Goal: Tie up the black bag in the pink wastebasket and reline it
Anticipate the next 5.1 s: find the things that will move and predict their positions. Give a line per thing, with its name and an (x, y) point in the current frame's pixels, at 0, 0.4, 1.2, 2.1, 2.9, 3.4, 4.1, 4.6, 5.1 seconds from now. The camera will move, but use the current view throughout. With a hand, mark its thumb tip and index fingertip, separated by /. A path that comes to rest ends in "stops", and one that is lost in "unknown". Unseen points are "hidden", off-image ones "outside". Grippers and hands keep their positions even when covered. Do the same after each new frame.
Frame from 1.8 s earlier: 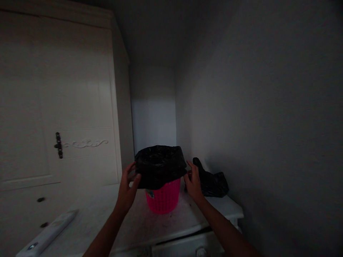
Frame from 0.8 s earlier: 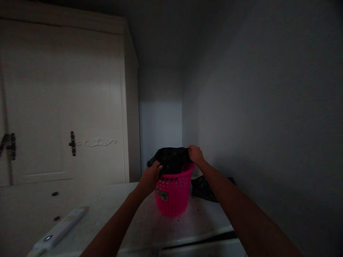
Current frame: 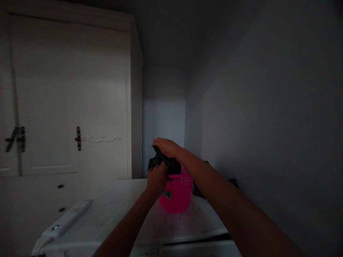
black plastic bag: (165, 163) (149, 156) (105, 177) (108, 197) stops
black plastic bag with trash: (200, 188) (200, 188) (200, 188) hidden (183, 144) (179, 154) (178, 163) stops
pink wastebasket: (176, 190) (176, 190) (176, 190) (177, 180) (177, 188) (176, 190) (177, 194) stops
left hand: (165, 167)/(166, 167) (162, 167)/(165, 168) (111, 191)/(112, 190) (174, 180)/(175, 169) (168, 180)/(172, 175) (167, 181)/(171, 176) (167, 159)/(169, 156) (167, 155)/(166, 155) (160, 155)/(160, 153)
right hand: (158, 148)/(152, 149) (142, 148)/(133, 150) (171, 144)/(170, 141) unknown

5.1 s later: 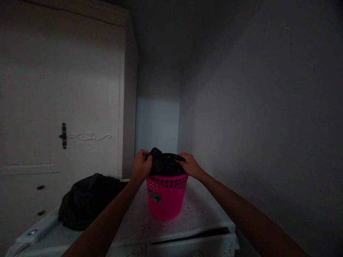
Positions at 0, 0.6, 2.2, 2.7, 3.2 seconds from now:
black plastic bag with trash: (166, 163) (165, 167) (165, 175) (164, 186) (164, 197)
left hand: (151, 156)/(151, 154) (151, 154)/(153, 152) (144, 164)/(145, 164) unknown
right hand: (173, 160)/(173, 163) (165, 176)/(164, 166) (187, 158)/(181, 162) unknown

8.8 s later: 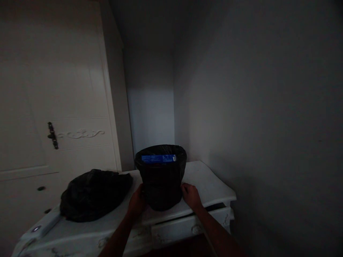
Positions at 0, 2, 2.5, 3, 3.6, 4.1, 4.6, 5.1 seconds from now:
black plastic bag with trash: (161, 178) (161, 178) (161, 178) (160, 178) (162, 173) (159, 164) (158, 159) (160, 159)
right hand: (182, 185)/(179, 190) (182, 185)/(179, 190) (182, 185)/(179, 190) (182, 185)/(180, 191) (192, 177)/(188, 183) (182, 175)/(191, 159) (184, 167)/(181, 165) (186, 161)/(182, 160)

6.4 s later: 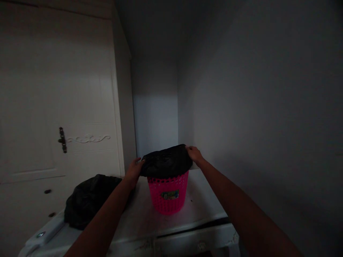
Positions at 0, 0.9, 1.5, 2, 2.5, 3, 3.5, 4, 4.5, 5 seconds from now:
black plastic bag with trash: (167, 162) (169, 163) (169, 158) (171, 159) (170, 158) (175, 155) (176, 160) (170, 163) stops
left hand: (146, 159)/(143, 158) (143, 150)/(141, 146) (147, 151)/(138, 135) (157, 161)/(148, 141) (151, 150)/(149, 146) (171, 151)/(168, 148) (166, 147)/(167, 151) (159, 136)/(160, 144) (162, 141)/(163, 151) (168, 153)/(169, 141)
right hand: (184, 145)/(183, 149) (182, 133)/(179, 130) (186, 133)/(186, 130) (164, 148)/(159, 147) (183, 136)/(190, 132) (185, 123)/(175, 129) (174, 142)/(173, 141) (169, 136)/(166, 145) (160, 151)/(158, 149) (170, 148)/(166, 145)

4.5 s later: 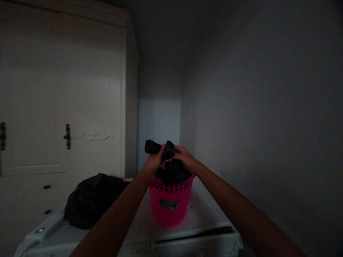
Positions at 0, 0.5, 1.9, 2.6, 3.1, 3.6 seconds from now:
black plastic bag with trash: (171, 168) (172, 166) (170, 168) (166, 169) (184, 141) (213, 159)
pink wastebasket: (170, 199) (170, 199) (170, 199) (167, 196) (166, 193) (161, 189)
left hand: (167, 144)/(168, 154) (173, 156)/(174, 145) unknown
right hand: (166, 154)/(163, 152) (174, 151)/(170, 149) (190, 165)/(186, 167) (171, 178)/(165, 156) (198, 129)/(197, 128) (217, 145)/(217, 143)

